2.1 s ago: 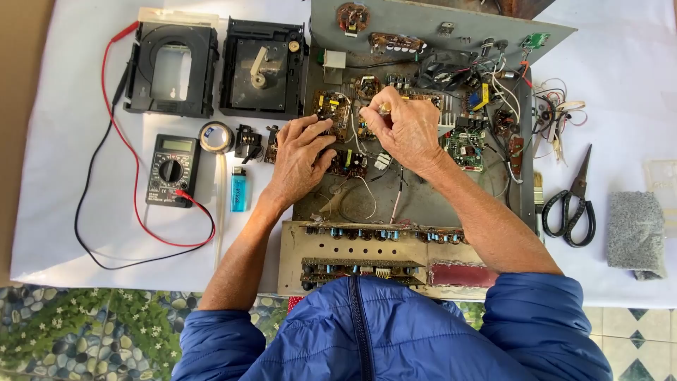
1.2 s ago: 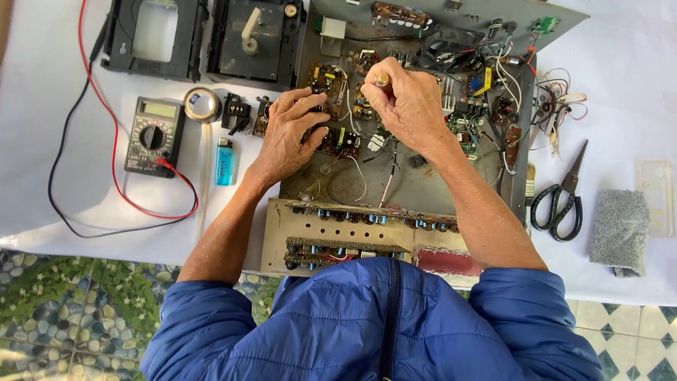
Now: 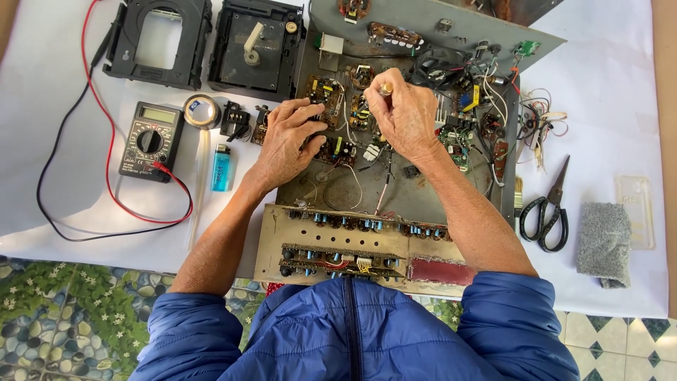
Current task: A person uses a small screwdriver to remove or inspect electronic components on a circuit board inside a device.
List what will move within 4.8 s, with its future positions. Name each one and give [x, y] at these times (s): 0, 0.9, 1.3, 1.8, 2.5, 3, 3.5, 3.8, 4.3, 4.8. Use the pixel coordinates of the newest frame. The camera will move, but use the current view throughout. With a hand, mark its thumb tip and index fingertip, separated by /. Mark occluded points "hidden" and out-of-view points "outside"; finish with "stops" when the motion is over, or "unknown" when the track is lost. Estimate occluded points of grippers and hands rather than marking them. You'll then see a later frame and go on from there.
small screwdriver with brass-capped clear handle: [385, 91] [387, 85] [399, 80] [407, 77] [407, 76] [406, 78] [419, 75] [410, 75] stops
left hand: [323, 136]/[325, 129] [322, 133]/[326, 128] [323, 136]/[325, 129] [331, 123]/[336, 110] [348, 102]/[353, 95] [349, 107]/[352, 99] stops
right hand: [378, 85]/[378, 94] [371, 83]/[377, 86] [390, 72]/[387, 82] [395, 68]/[398, 79] [391, 70]/[396, 78] [389, 72]/[395, 78] [401, 67]/[405, 75] [395, 69]/[398, 76] stops

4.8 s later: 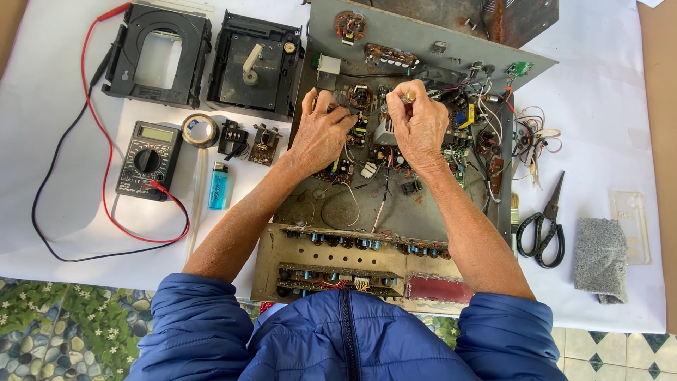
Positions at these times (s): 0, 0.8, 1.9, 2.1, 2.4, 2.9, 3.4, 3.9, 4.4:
small screwdriver with brass-capped clear handle: [408, 98] [397, 107] [397, 106] [396, 106] [398, 107] [403, 105] stops
right hand: [392, 93]/[396, 101] [380, 103]/[387, 109] [378, 99]/[384, 107] [378, 99]/[384, 107] [380, 98]/[386, 107] [384, 97]/[389, 104] stops

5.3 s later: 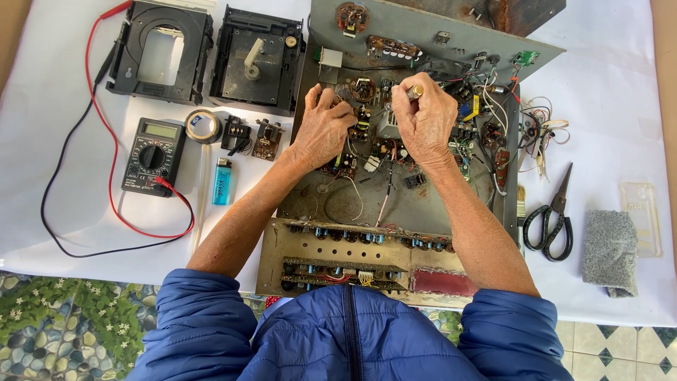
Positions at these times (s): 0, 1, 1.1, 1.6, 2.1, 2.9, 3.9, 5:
small screwdriver with brass-capped clear handle: [415, 93] [414, 94] [406, 98] [408, 99] [400, 104] [395, 109] [392, 108] [385, 116]
left hand: [345, 124]/[351, 124] [347, 122]/[353, 123] [347, 122]/[354, 124] [346, 124]/[353, 124] [347, 124]/[352, 125] [343, 123]/[351, 123] [337, 135]/[346, 134] [338, 136]/[346, 135]
right hand: [397, 84]/[402, 95] [397, 86]/[401, 99] [392, 89]/[395, 101] [392, 91]/[393, 105] [382, 97]/[386, 106] [379, 99]/[381, 109] [376, 101]/[379, 111] [370, 106]/[375, 119]

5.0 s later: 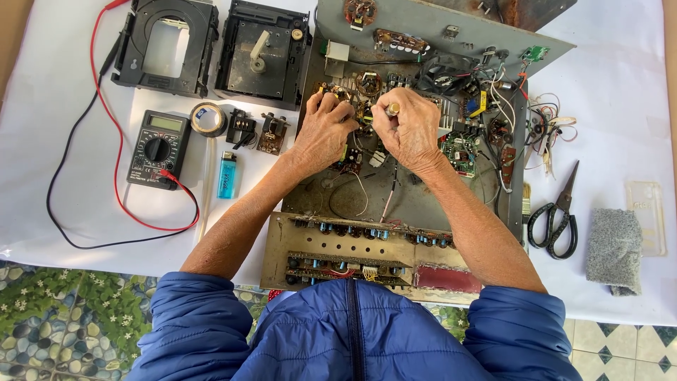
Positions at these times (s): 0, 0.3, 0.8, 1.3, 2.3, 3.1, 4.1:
small screwdriver with brass-capped clear handle: [392, 110] [393, 111] [394, 110] [399, 102] [405, 99] [414, 94] [411, 98]
right hand: [377, 100]/[382, 113] [376, 102]/[383, 114] [378, 101]/[384, 113] [386, 95]/[389, 105] [389, 90]/[394, 104] [403, 85]/[402, 99] [395, 91]/[398, 103]

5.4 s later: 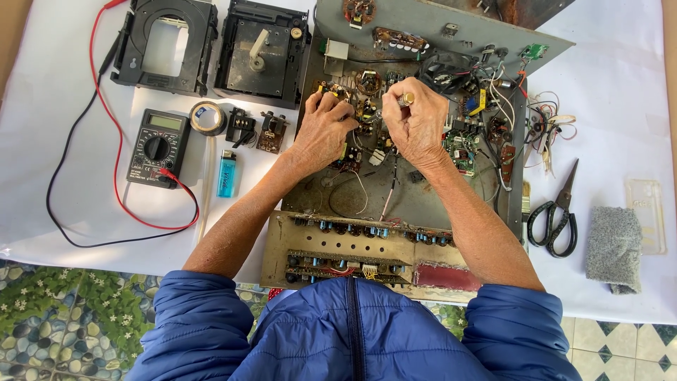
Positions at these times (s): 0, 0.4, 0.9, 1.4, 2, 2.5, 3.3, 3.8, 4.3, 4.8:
small screwdriver with brass-capped clear handle: [406, 101] [403, 102] [404, 103] [396, 106] [396, 108] [396, 110] [400, 102] [397, 101] [394, 105] [406, 94]
right hand: [391, 90]/[392, 103] [386, 92]/[390, 105] [386, 93]/[390, 106] [381, 98]/[386, 109] [380, 99]/[386, 112] [382, 98]/[388, 114] [387, 96]/[392, 108] [384, 94]/[387, 105] [380, 96]/[384, 107] [394, 83]/[395, 98]

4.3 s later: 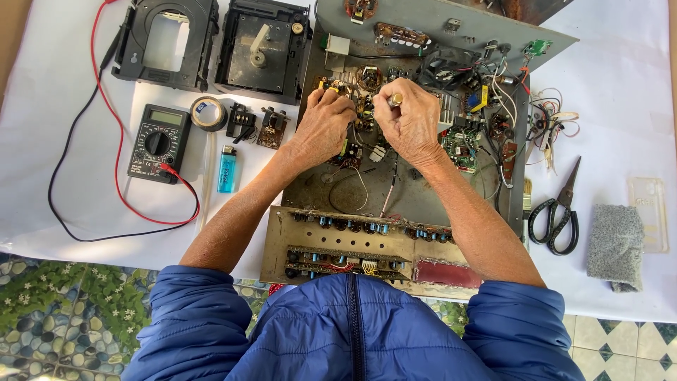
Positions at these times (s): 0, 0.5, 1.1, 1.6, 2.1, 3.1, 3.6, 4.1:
small screwdriver with brass-capped clear handle: [395, 101] [406, 90] [430, 130] [432, 166] [416, 166] stops
left hand: [342, 128]/[351, 121] [344, 117]/[354, 117] [347, 128]/[356, 128] [347, 151]/[355, 146] [354, 153]/[363, 147] [374, 136]/[360, 145] [364, 147]/[369, 147] [366, 148]/[365, 148]
right hand: [380, 92]/[384, 103] [394, 79]/[395, 94] [417, 124]/[420, 126] [425, 164]/[425, 154] [408, 168]/[408, 157] [416, 166]/[414, 161] [407, 168]/[408, 162] [409, 167]/[407, 161]

